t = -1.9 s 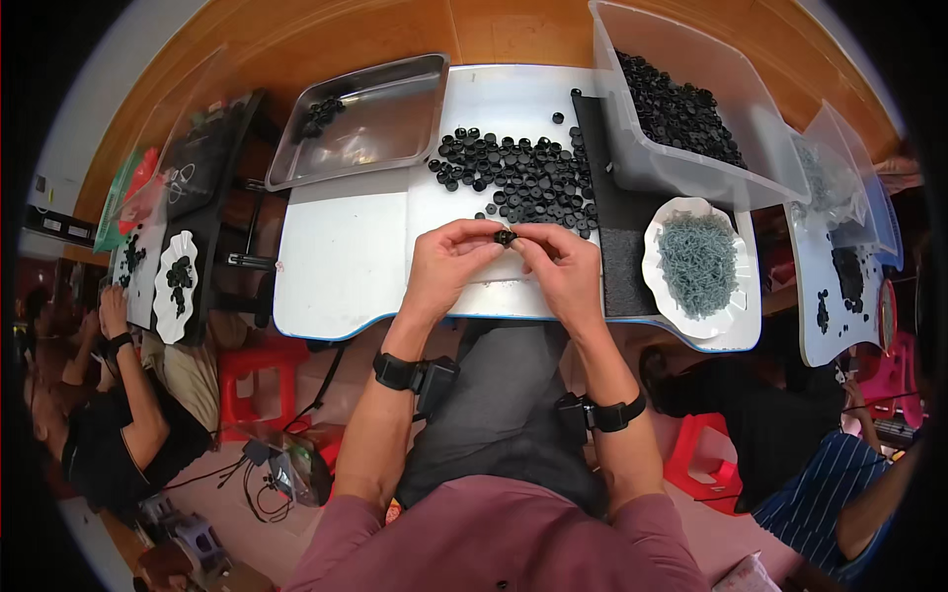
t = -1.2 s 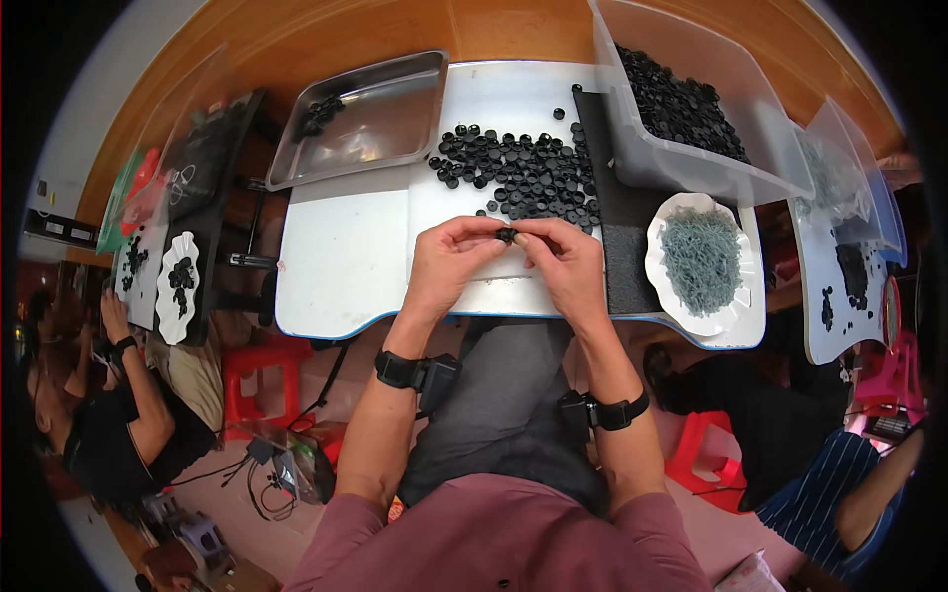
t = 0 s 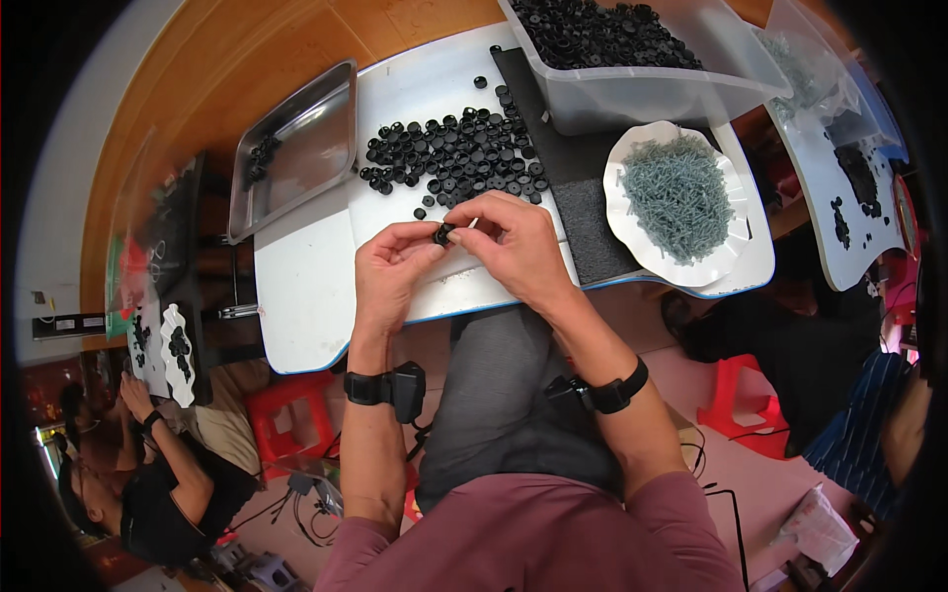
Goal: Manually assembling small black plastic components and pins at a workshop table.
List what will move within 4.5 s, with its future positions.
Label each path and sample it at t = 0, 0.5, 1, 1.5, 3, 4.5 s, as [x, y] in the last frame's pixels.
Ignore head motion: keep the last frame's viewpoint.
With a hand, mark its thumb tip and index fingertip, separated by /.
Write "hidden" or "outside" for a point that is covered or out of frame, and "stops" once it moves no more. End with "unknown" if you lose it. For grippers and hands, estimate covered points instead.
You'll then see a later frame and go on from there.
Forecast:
black round plastic cap: [443, 234] [442, 235] [440, 235] [444, 236] [457, 226] [463, 223]
left hand: [438, 248]/[433, 225] [436, 250]/[432, 225] [435, 249]/[431, 223] [443, 247]/[437, 224] [458, 233]/[454, 215] [456, 231]/[459, 211]

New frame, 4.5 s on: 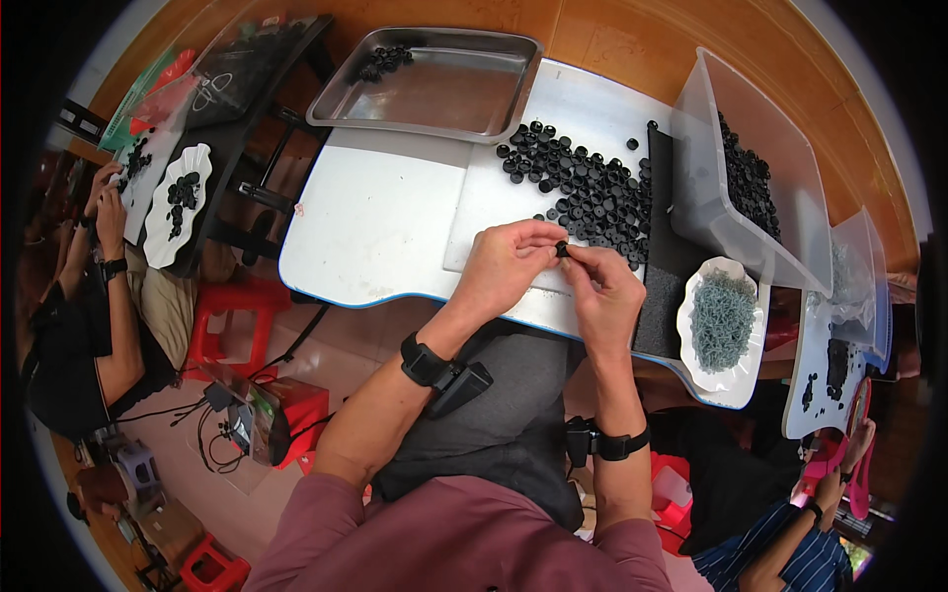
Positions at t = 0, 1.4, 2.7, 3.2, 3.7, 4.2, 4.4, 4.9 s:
black round plastic cap: [561, 249] [553, 249] [533, 216] hidden hidden hidden hidden hidden
black round plastic cap: hidden hidden hidden hidden [555, 195] [570, 236] [555, 242] [568, 246]
left hand: [552, 251]/[560, 235] [557, 256]/[559, 237] [535, 229]/[529, 205] [559, 205]/[553, 193] [544, 201]/[543, 180] [558, 242]/[562, 222] [548, 250]/[552, 229] [560, 256]/[566, 236]
right hand: [569, 260]/[573, 248] [575, 257]/[569, 244] [588, 248]/[586, 237] [581, 251]/[578, 240] [606, 272]/[610, 261] [710, 336]/[718, 328] [713, 330]/[716, 327] [728, 333]/[732, 327]

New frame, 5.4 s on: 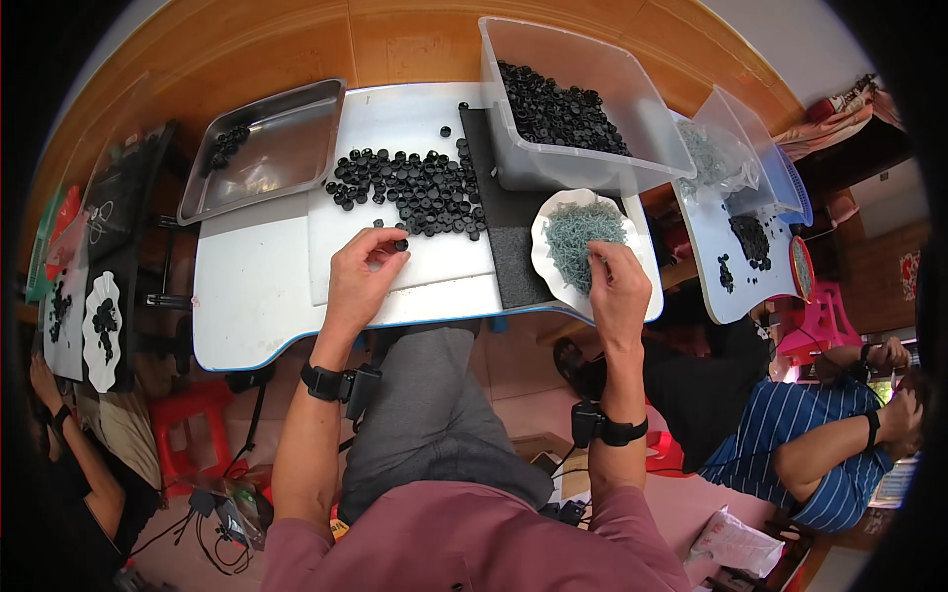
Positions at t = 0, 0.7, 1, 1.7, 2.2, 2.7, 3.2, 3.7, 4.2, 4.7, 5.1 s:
black round plastic cap: hidden hidden hidden [376, 231] [374, 228] [386, 236] [396, 243] stops
small grey-green pin: hidden hidden [618, 252] [617, 241] [521, 236] [403, 237] [403, 244] [398, 247] [399, 245] stops
left hand: [405, 256]/[403, 236] [403, 254]/[400, 231] [398, 250]/[399, 229] [374, 233]/[372, 218] [378, 235]/[367, 221] [384, 243]/[387, 227] [389, 249]/[392, 235] [392, 250]/[395, 236] [390, 249]/[393, 238] [396, 255]/[398, 243] [395, 250]/[394, 237]
right hand: [599, 255]/[597, 246] [604, 255]/[603, 242] [621, 257]/[623, 248] [621, 247]/[624, 241] [536, 263]/[533, 255] [417, 240]/[415, 233] [411, 245]/[408, 237] stops

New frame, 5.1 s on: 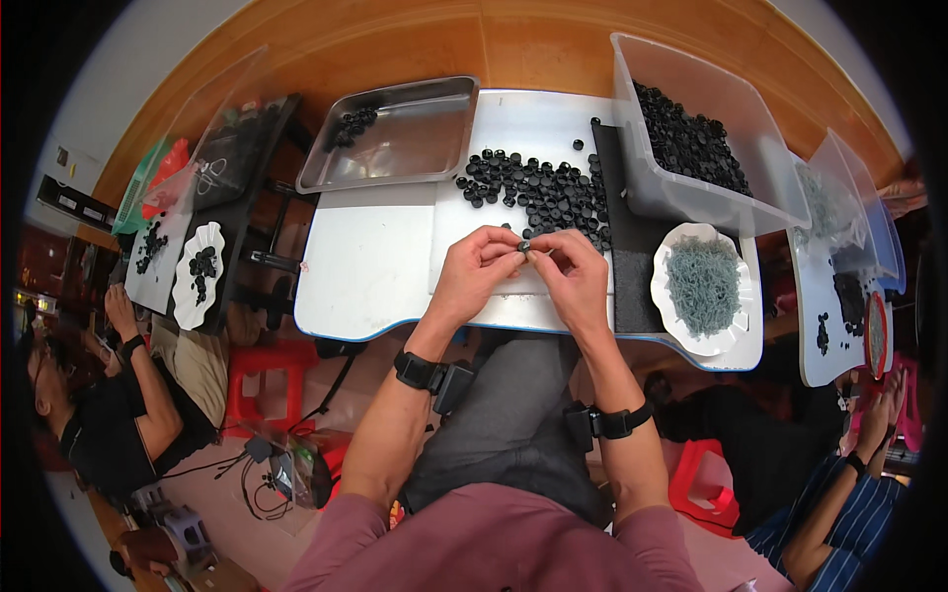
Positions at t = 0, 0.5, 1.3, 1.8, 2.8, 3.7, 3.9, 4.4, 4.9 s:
black round plastic cap: [523, 247] [522, 248] [528, 248] [527, 248] [546, 241] [531, 250] stops
black round plastic cap: [527, 232] [527, 232] [527, 232] [527, 232] [523, 249] stops
right hand: [534, 254]/[535, 244] [533, 259]/[529, 244] [534, 258]/[534, 238] [534, 260]/[534, 241] [547, 251]/[555, 238] [534, 259]/[537, 244] stops

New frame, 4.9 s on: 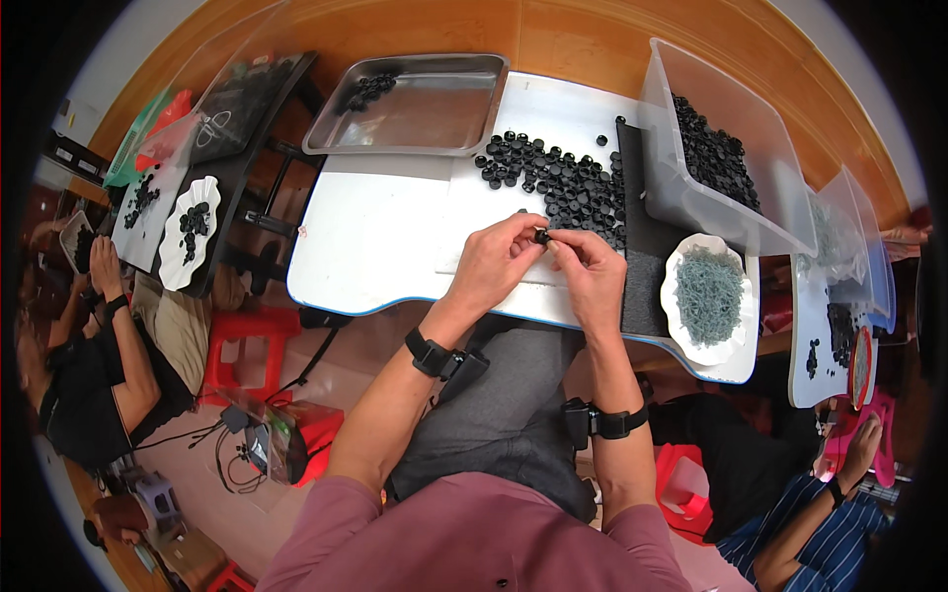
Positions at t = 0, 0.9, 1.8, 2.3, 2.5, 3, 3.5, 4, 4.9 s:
black round plastic cap: [542, 237] [541, 235] [539, 238] [532, 236] [534, 235] [534, 236] [531, 237] [532, 246] [405, 126]
black round plastic cap: [539, 235] [537, 235] [535, 238] [529, 237] [531, 235] [530, 236] [528, 237] [530, 245] [404, 125]
left hand: [539, 246]/[540, 227] [539, 245]/[538, 225] [536, 245]/[536, 227] [539, 245]/[538, 232] [538, 241]/[537, 231] [539, 243]/[535, 233] [532, 248]/[533, 226] [531, 254]/[537, 233] [476, 170]/[464, 145]

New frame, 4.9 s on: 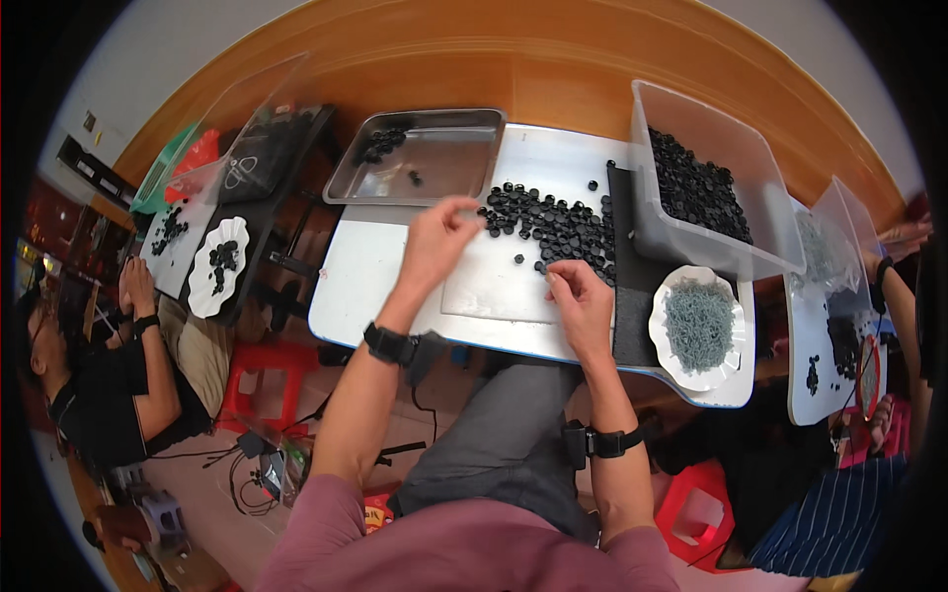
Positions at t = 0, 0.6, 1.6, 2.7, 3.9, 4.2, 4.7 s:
black round plastic cap: [415, 178] [348, 186] stops
black round plastic cap: [413, 176] [348, 186] stops
black round plastic cap: hidden [516, 228] [535, 267] [544, 275] [550, 289] stops
small grey-green pin: hidden hidden [712, 335] [572, 292] [556, 289] stops
left hand: [477, 219]/[466, 196] [521, 239]/[519, 223] [532, 270]/[534, 259] [543, 284]/[548, 269] [548, 293]/[550, 278] stops
right hand: [552, 277]/[549, 270] [551, 302]/[552, 298] [714, 343]/[718, 335] [578, 297]/[575, 287] [561, 292]/[564, 284] [567, 287]/[566, 286] [560, 290]/[559, 292]

